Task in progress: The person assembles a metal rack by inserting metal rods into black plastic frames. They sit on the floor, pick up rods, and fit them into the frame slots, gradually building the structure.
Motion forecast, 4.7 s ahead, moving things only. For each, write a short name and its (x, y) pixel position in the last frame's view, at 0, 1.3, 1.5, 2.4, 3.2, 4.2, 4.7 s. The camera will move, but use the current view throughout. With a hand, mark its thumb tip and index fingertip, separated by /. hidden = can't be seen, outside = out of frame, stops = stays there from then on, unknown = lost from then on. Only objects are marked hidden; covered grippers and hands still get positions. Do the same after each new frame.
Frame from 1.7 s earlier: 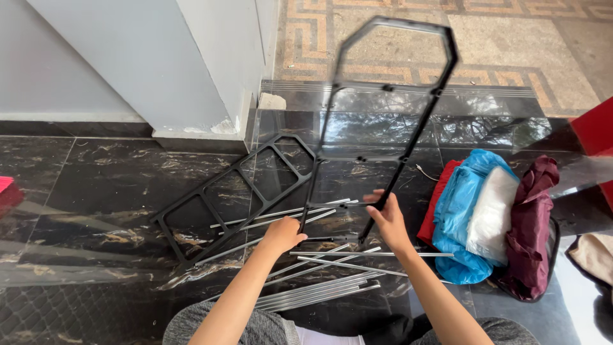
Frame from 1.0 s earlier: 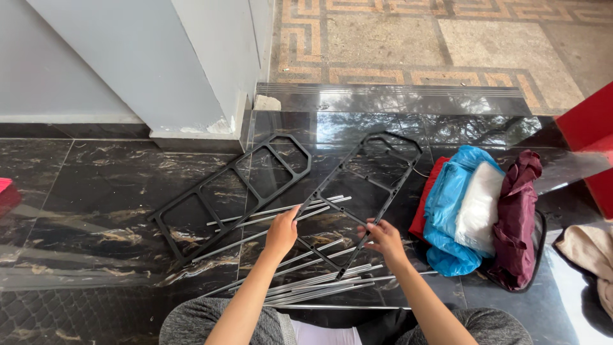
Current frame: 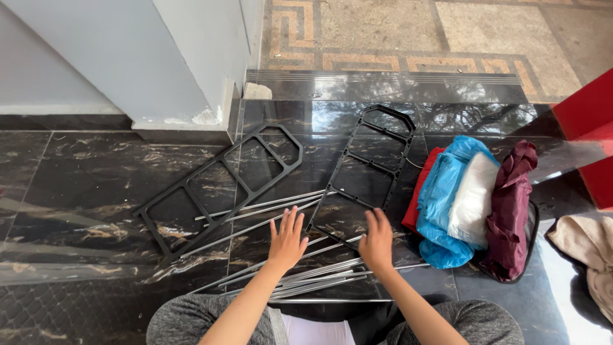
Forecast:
black plastic side frame: (369, 175) (369, 175) (369, 175) (369, 175) (369, 175) (389, 147) (391, 141)
bunch of metal rods: (302, 273) (272, 234) (269, 231) (274, 230) (269, 227) stops
silver metal rod: hidden (358, 245) (358, 245) (347, 242) (350, 232) (445, 157) (441, 151)
left hand: (307, 240)/(301, 215) (299, 246)/(299, 217) (299, 243)/(299, 215) (289, 225)/(297, 220) (323, 251)/(323, 208) (327, 190)/(323, 175) (334, 196)/(331, 185)
right hand: (367, 236)/(369, 214) (325, 244)/(320, 223) (331, 241)/(323, 223) (342, 246)/(340, 236) (353, 237)/(353, 233) (387, 173)/(388, 177) (374, 170)/(376, 170)

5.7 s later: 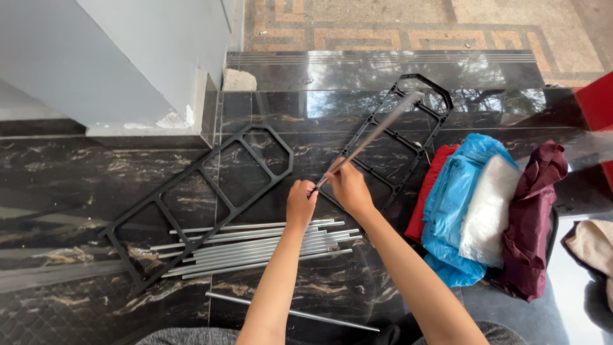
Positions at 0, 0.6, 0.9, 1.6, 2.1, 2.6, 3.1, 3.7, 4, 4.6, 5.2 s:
black plastic side frame: (388, 149) (386, 147) (388, 146) (395, 147) (395, 159) stops
silver metal rod: (369, 140) (342, 126) (329, 132) (337, 144) stops
silver metal rod: (292, 312) (292, 312) (292, 312) (292, 312) (292, 312) (289, 310) (331, 246) (414, 199) (430, 182) (450, 161) (396, 158)
left hand: (317, 193)/(314, 189) (313, 189)/(316, 183) (320, 192)/(317, 186) (322, 196)/(319, 192) (318, 238)/(321, 235) (311, 237)/(313, 237) (272, 199)/(276, 198) (256, 197)/(262, 193) (300, 218)/(306, 211) (345, 232)/(343, 207) (335, 221)/(336, 202)
right hand: (327, 174)/(333, 170) (320, 171)/(326, 165) (317, 174)/(325, 170) (324, 191)/(329, 182) (349, 253)/(352, 249) (322, 325)/(323, 309) (353, 251)/(354, 246) (427, 199)/(420, 190) (419, 177)/(422, 182) (381, 195)/(379, 198) (356, 200)/(361, 200)

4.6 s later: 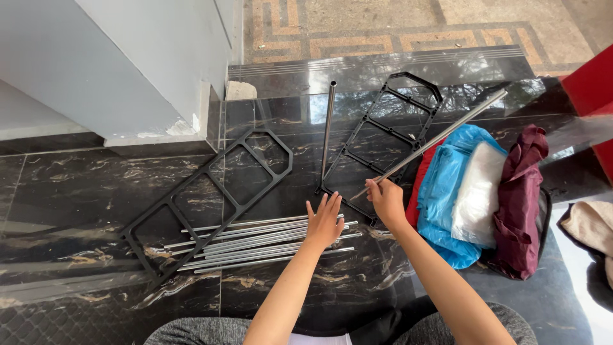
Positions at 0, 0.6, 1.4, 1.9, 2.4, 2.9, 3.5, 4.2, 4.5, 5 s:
silver metal rod: (429, 145) (377, 143) (375, 144) (365, 159) stops
silver metal rod: hidden hidden hidden hidden (267, 256) (268, 252) (379, 193) (451, 184) (446, 184) (442, 186)
left hand: (340, 219)/(338, 196) (331, 210)/(331, 192) (341, 198)/(340, 195) (322, 215)/(324, 207) (309, 220)/(314, 218) (290, 202)/(298, 197) (352, 249)/(353, 250) (356, 241)/(359, 216) stops
right hand: (369, 181)/(369, 184) (345, 185)/(350, 185) (343, 184)/(348, 185) (355, 208)/(359, 202) (334, 252)/(333, 247) (358, 246)/(350, 236) (369, 231)/(368, 223) (381, 219)/(379, 213) stops

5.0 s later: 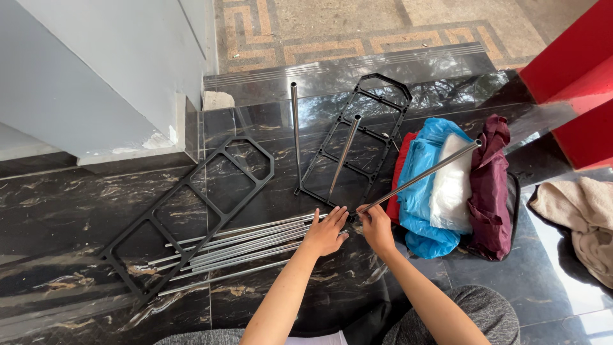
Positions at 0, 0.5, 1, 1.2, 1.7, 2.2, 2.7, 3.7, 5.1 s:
black plastic side frame: (357, 146) (357, 146) (357, 146) (357, 146) (361, 144) (354, 137) (348, 144) (341, 150) (340, 157)
black plastic side frame: (190, 215) (190, 215) (190, 215) (190, 215) (190, 215) (190, 215) (190, 215) (171, 212) (45, 118)
silver metal rod: (420, 177) (394, 181) (396, 172) (398, 181) (381, 172) (342, 158) (299, 170) (272, 177) (275, 177)
right hand: (363, 214)/(361, 209) (360, 214)/(359, 210) (362, 214)/(361, 208) (362, 214)/(361, 209) (356, 213)/(355, 208) (327, 201)/(325, 195) (301, 208)/(299, 203) (285, 212)/(282, 207) (286, 211)/(284, 205)

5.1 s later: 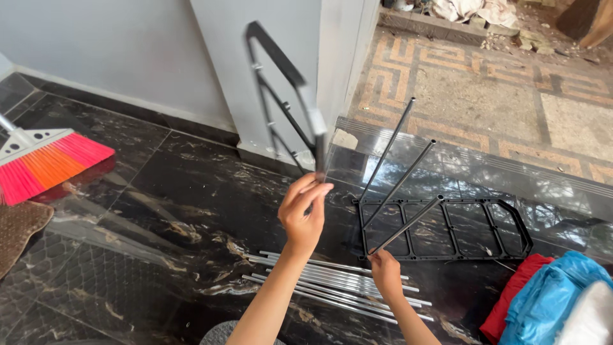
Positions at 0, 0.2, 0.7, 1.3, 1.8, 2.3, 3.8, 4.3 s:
black plastic side frame: (285, 110) (293, 111) (305, 116) (273, 121) stops
silver metal rod: (406, 226) (403, 223) (384, 223) (388, 230) stops
silver metal rod: hidden hidden hidden hidden (364, 316) (365, 325) (525, 247) (483, 220)
left hand: (323, 187)/(325, 183) (323, 174)/(325, 169) (334, 158)/(343, 141) (316, 219)/(320, 205) (363, 314)/(364, 306) (359, 308)/(360, 303) (390, 283)/(388, 256) (391, 283)/(389, 256)
right hand: (371, 257)/(372, 251) (370, 256)/(371, 250) (356, 257)/(356, 252) (374, 285)/(372, 274) (375, 314)/(378, 308) (400, 313)/(402, 306) (410, 256)/(410, 255) (405, 252)/(407, 250)

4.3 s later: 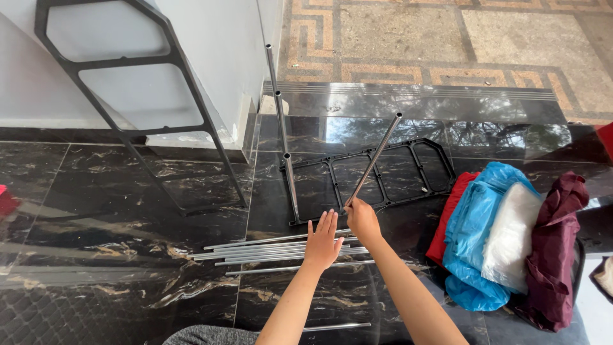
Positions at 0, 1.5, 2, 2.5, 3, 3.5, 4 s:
silver metal rod: (373, 161) (360, 187) stops
silver metal rod: (314, 329) (299, 267) (376, 197) (391, 180) (461, 199) (421, 196) (400, 148)
left hand: (342, 238)/(335, 214) (325, 229)/(334, 218) (362, 266)/(373, 261) (328, 239)/(330, 214) (322, 239)/(317, 219) (326, 235)/(324, 215) (333, 235)/(331, 213)
right hand: (346, 206)/(348, 204) (369, 277)/(366, 268) (394, 251)/(395, 242) (391, 234)/(395, 234) (377, 220)/(376, 222) (345, 198)/(341, 196) (339, 183)/(341, 184)

